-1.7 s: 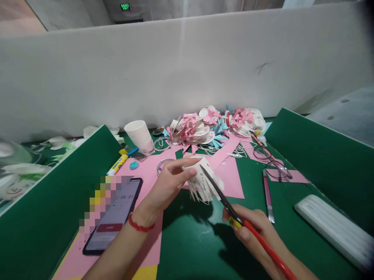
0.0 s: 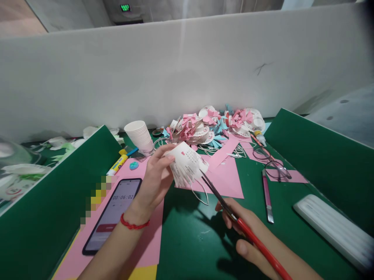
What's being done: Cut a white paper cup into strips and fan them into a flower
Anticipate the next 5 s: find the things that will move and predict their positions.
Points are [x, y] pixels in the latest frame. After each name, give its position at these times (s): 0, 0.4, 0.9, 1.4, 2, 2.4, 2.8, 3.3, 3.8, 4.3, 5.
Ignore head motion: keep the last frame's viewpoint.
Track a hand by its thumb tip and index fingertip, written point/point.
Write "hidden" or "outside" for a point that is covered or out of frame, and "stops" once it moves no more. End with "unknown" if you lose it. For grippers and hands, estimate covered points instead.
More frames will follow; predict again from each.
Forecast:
white printed paper cup cut into strips: [187, 165] [194, 177] [192, 179] [204, 178] [191, 169] [196, 175] [188, 169] [184, 172] [198, 178] [181, 165] [182, 170]
scissors with red and yellow handles: [233, 216] [233, 216] [232, 215] [230, 214] [231, 216] [231, 217] [229, 218] [231, 215] [231, 217] [233, 217] [233, 194]
left hand: [178, 156]/[176, 148] [187, 167]/[190, 157] [186, 163]/[189, 159] [193, 166]/[194, 159] [184, 164]/[181, 151] [188, 165]/[186, 158] [183, 162]/[178, 149] [174, 164]/[174, 150] [192, 160]/[194, 156] [169, 153]/[177, 143] [176, 153]/[188, 152]
right hand: [235, 246]/[219, 202] [240, 246]/[217, 206] [240, 244]/[215, 214] [237, 242]/[214, 216] [235, 242]/[214, 215] [238, 243]/[212, 215] [238, 247]/[212, 219] [237, 240]/[213, 216] [237, 240]/[212, 216] [227, 240]/[217, 209] [232, 197]/[228, 183]

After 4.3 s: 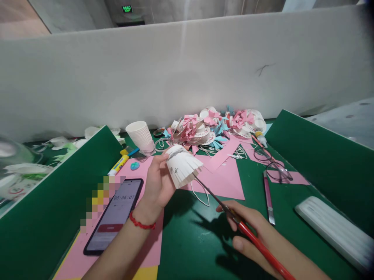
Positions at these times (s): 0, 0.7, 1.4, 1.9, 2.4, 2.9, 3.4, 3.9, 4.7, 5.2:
white printed paper cup cut into strips: [183, 166] [183, 171] [194, 197] [202, 207] [209, 211] [208, 215] [207, 231] [204, 214] [205, 225] [204, 222]
scissors with red and yellow handles: [235, 219] [234, 195] [226, 196] stops
left hand: [171, 154]/[179, 144] [178, 154]/[189, 153] [186, 177]/[195, 177] [189, 185]/[198, 189] [196, 195]/[205, 193] [196, 193]/[204, 198] [200, 200]/[205, 214] [190, 188]/[204, 195] [197, 192]/[204, 208] [190, 187]/[204, 200]
right hand: [229, 241]/[219, 210] [233, 198]/[229, 184] [207, 208]/[195, 206] [199, 213]/[187, 207] [198, 215]/[193, 204] [204, 223]/[194, 211] [202, 220]/[211, 229] [199, 223]/[190, 221] [206, 213]/[203, 209] [203, 219]/[200, 225]

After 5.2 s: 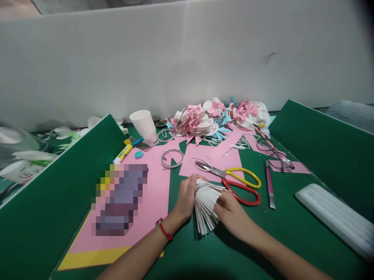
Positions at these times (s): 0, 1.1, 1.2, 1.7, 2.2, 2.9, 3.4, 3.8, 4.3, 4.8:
white printed paper cup cut into strips: [207, 204] [206, 199] [207, 201] [204, 205] [203, 195] [207, 202] [203, 197] [210, 197] [209, 200] [209, 202]
scissors with red and yellow handles: [230, 178] [230, 178] [230, 178] [230, 178] [230, 178] [230, 178] [226, 176] [233, 164] [237, 166] [237, 166]
left hand: [194, 172]/[207, 185] [196, 173]/[206, 182] [196, 173]/[206, 185] [200, 175]/[206, 188] [196, 170]/[207, 183] [203, 174]/[207, 187] [207, 191]/[206, 174] [210, 209]/[212, 193] [221, 236]/[222, 209] [220, 227]/[222, 209]
right hand: [206, 202]/[203, 207] [205, 195]/[205, 198] [203, 199]/[203, 203] [207, 191]/[200, 193] [202, 200]/[194, 189] [217, 190]/[211, 187] [224, 183]/[219, 174] [229, 169]/[226, 162] [225, 179]/[215, 177] [222, 189]/[209, 189]

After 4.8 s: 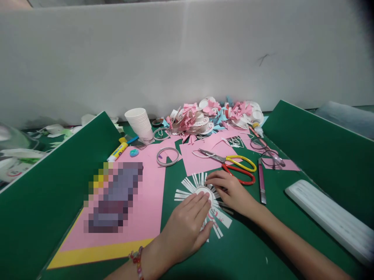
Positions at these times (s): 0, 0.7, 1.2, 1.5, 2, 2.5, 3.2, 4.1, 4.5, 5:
left hand: [212, 222]/[215, 205] [203, 213]/[214, 204] [199, 209]/[214, 205] [201, 209]/[214, 205] [203, 208]/[208, 205] [199, 207]/[204, 202] [188, 210]/[202, 200] [184, 207]/[193, 203] [183, 207]/[193, 201] [185, 206]/[195, 189]
right hand: [216, 186]/[203, 186] [208, 190]/[202, 193] [207, 191]/[202, 193] [207, 191]/[202, 192] [213, 187]/[206, 184] [207, 209]/[198, 189] [202, 213]/[204, 193] stops

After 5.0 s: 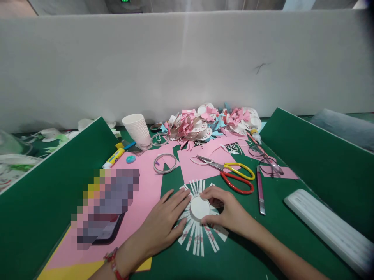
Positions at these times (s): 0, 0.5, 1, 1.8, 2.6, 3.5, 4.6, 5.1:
left hand: [182, 217]/[193, 199] [188, 226]/[193, 198] [189, 231]/[190, 200] [188, 227]/[190, 205] [183, 226]/[188, 207] [184, 236]/[189, 214] [185, 234]/[188, 210] [185, 234]/[190, 214]

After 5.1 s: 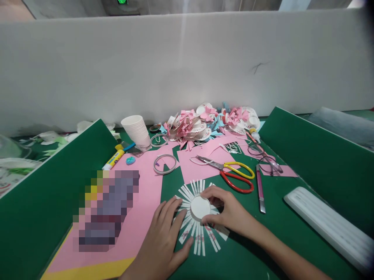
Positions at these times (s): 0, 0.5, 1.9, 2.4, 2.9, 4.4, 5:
white printed paper cup cut into strips: [200, 209] [198, 206] [199, 198] [192, 196] [194, 187] [198, 181] [204, 175]
left hand: [186, 235]/[190, 214] [183, 233]/[189, 213] [170, 201]/[170, 193] unknown
right hand: [200, 224]/[201, 203] [200, 218]/[201, 199] [205, 206]/[204, 186] [197, 203]/[196, 182] [200, 193]/[201, 176] [207, 181]/[215, 165] [214, 173]/[220, 166]

